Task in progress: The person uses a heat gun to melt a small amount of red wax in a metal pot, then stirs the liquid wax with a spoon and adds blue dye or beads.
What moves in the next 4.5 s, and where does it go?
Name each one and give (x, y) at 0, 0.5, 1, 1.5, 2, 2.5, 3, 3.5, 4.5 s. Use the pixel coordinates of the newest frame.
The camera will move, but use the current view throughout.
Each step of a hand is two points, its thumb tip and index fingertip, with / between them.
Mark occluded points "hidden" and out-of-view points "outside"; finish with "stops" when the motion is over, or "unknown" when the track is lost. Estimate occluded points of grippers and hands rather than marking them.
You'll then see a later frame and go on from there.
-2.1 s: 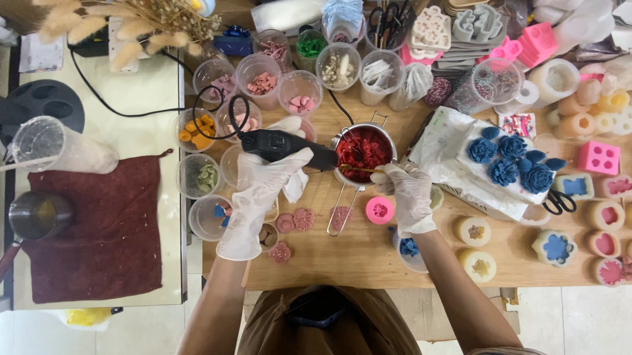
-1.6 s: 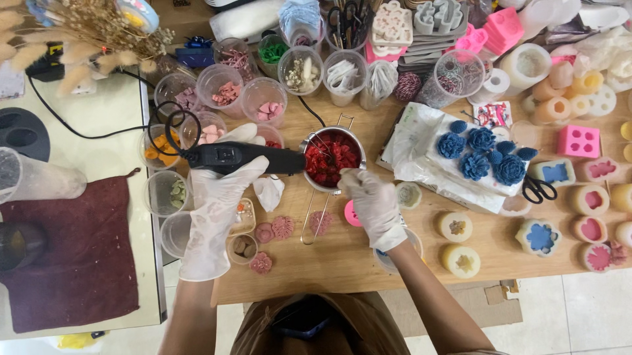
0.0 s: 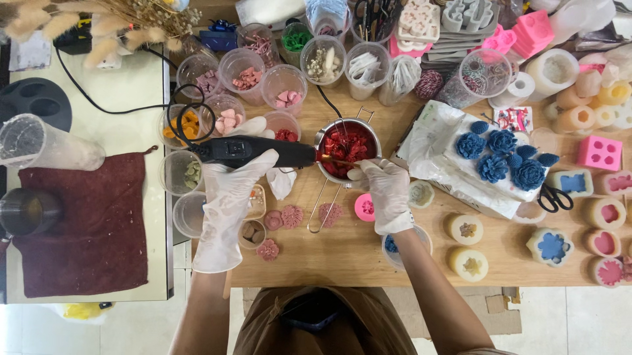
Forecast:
black heat gun with red nozzle: (257, 152) (253, 151) (246, 149) (243, 150) (242, 155) (233, 163) (240, 170) stops
small gold spoon: (344, 162) (354, 164) (354, 165) (364, 159) (386, 141) (388, 159) hidden hidden hidden
thin silver stirring spoon: (344, 129) (344, 129) (344, 129) (344, 129) (344, 129) (344, 129) (353, 135) (355, 159) (360, 157)
left hand: (273, 159)/(257, 127) (268, 158)/(241, 123) (260, 155)/(244, 122) (257, 156)/(239, 123) (255, 160)/(239, 127) (247, 169)/(230, 137) (250, 173)/(233, 142) (257, 173)/(242, 141) (256, 176)/(237, 145)
right hand: (365, 163)/(360, 163) (363, 163)/(361, 164) (367, 164)/(363, 166) (374, 153)/(371, 152) (396, 133)/(397, 129) (417, 146)/(412, 142) (354, 125)/(367, 115) (366, 163)/(376, 160) (375, 152)/(376, 155)

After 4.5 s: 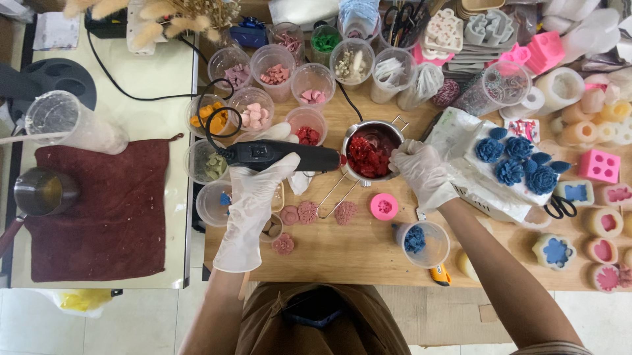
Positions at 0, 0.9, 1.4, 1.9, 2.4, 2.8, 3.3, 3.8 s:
thin silver stirring spoon: (385, 155) (400, 159) (388, 158) (388, 160) (391, 156) (394, 164) (393, 162) (394, 153)
left hand: (295, 162)/(279, 131) (298, 156)/(285, 125) (301, 159)/(288, 129) (301, 159)/(287, 128) (300, 160)/(288, 129) (301, 160)/(290, 129) (305, 159)/(295, 129) (302, 157)/(290, 125)
right hand: (395, 152)/(394, 156) (422, 160)/(418, 163) (398, 172)/(405, 175) (397, 181)/(400, 175) (394, 172)/(397, 176) (405, 169)/(416, 178) (403, 177)/(401, 179) (402, 169)/(408, 165)

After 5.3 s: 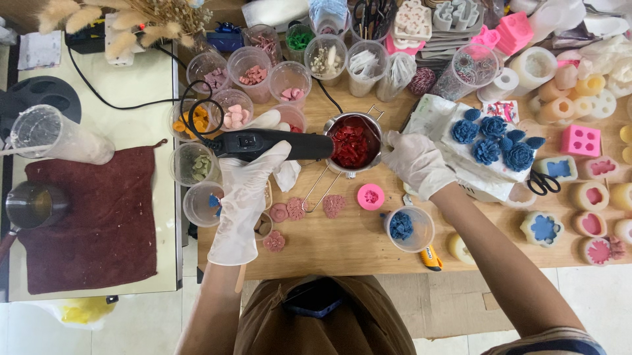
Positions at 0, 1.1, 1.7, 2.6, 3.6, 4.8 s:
black heat gun with red nozzle: (275, 145) (276, 156) (294, 150) (81, 222) (130, 225) (128, 230)
crumpled white tissue: (286, 175) (286, 175) (286, 175) (286, 175) (274, 150) (265, 176)
thin silver stirring spoon: (376, 144) (372, 111) hidden hidden hidden hidden
left hand: (285, 148)/(271, 117) (289, 156)/(269, 128) (305, 156)/(289, 128) (24, 222)/(58, 211) (73, 246)/(115, 239) (260, 213)/(261, 161)
right hand: (383, 150)/(390, 145) (418, 112)/(413, 124) (341, 170)/(333, 144) (290, 182)/(291, 181) (284, 168)/(276, 157) (356, 155)/(329, 156)

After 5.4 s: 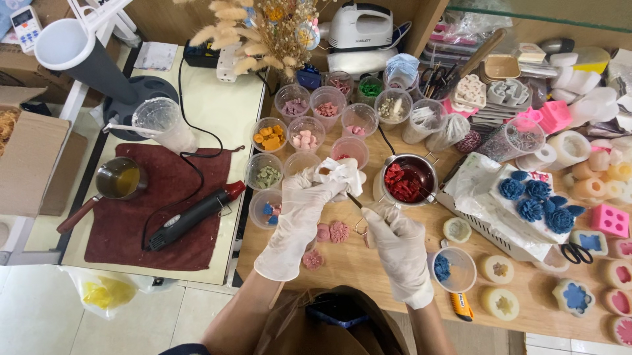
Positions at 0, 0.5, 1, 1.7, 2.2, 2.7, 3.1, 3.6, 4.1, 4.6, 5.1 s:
small gold spoon: (352, 197) (360, 199) (358, 201) (356, 181) (346, 194) (385, 169) (348, 173) (313, 184) (295, 188) (136, 193) (153, 188)
crumpled white tissue: (343, 177) (341, 176) (347, 175) (356, 167) (331, 167) (269, 150) (267, 167) (235, 181) (199, 186) (112, 276) (146, 264)
left hand: (342, 180)/(341, 170) (340, 185)/(343, 170) (338, 173)/(348, 165) (352, 176)/(357, 173) (329, 174)/(330, 162) (266, 161)/(269, 152) (248, 176)/(255, 171) (210, 188)/(214, 187) (162, 194)/(171, 181) (35, 302)/(53, 284) (52, 295)/(67, 282)
right hand: (366, 214)/(362, 219) (379, 213)/(382, 209) (373, 218)/(363, 224) (373, 207)/(360, 213) (368, 216)/(365, 230) (417, 200)/(408, 208) (375, 200)/(368, 209) (335, 201)/(332, 217) (305, 203)/(302, 211) (139, 195)/(138, 198) (125, 172)/(148, 179)

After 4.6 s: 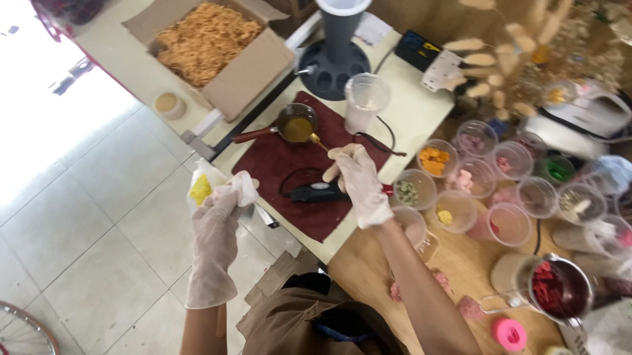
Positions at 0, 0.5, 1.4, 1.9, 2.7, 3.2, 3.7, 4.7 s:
black heat gun with red nozzle: (331, 192) (331, 192) (331, 192) (331, 192) (357, 208) (529, 281) outside (564, 300)
crumpled white tissue: (243, 188) (264, 193) (482, 247) (482, 247) (482, 247) hidden hidden hidden
left hand: (230, 190)/(241, 182) (237, 190)/(246, 185) (422, 248)/(431, 204) (345, 208)/(346, 203) (348, 205)/(343, 201) (498, 285)/(499, 260) (597, 351)/(603, 319) (561, 292)/(553, 276)
right hand: (340, 155)/(334, 155) (337, 127)/(333, 139) (506, 286)/(494, 281) (584, 344)/(570, 335) outside outside/(595, 325) outside/(618, 337) (575, 319)/(574, 333)

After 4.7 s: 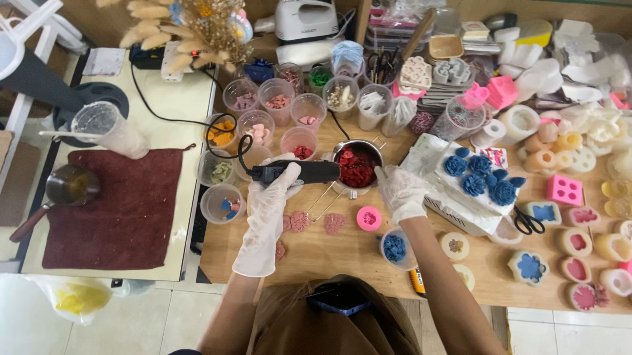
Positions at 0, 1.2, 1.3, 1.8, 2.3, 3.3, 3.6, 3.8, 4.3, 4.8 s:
black heat gun with red nozzle: (296, 173) (290, 167) (287, 166) (284, 166) (285, 168) (287, 166) (285, 166) stops
thin silver stirring spoon: (371, 168) (357, 158) (356, 157) (363, 170) (357, 167) (366, 164) (374, 158) (362, 156) (364, 171) (372, 151)
left hand: (294, 168)/(290, 160) (287, 164)/(284, 155) (285, 165)/(281, 155) (283, 165)/(280, 155) (283, 163)/(280, 154) (283, 165)/(281, 155) stops
right hand: (377, 170)/(388, 180) (367, 167)/(363, 165) (372, 164)/(362, 161) (370, 182)/(368, 176) (366, 178)/(363, 172) (381, 164)/(381, 168) (388, 163)/(388, 163) (371, 174)/(374, 168) (372, 182)/(370, 176) (383, 166)/(381, 159)

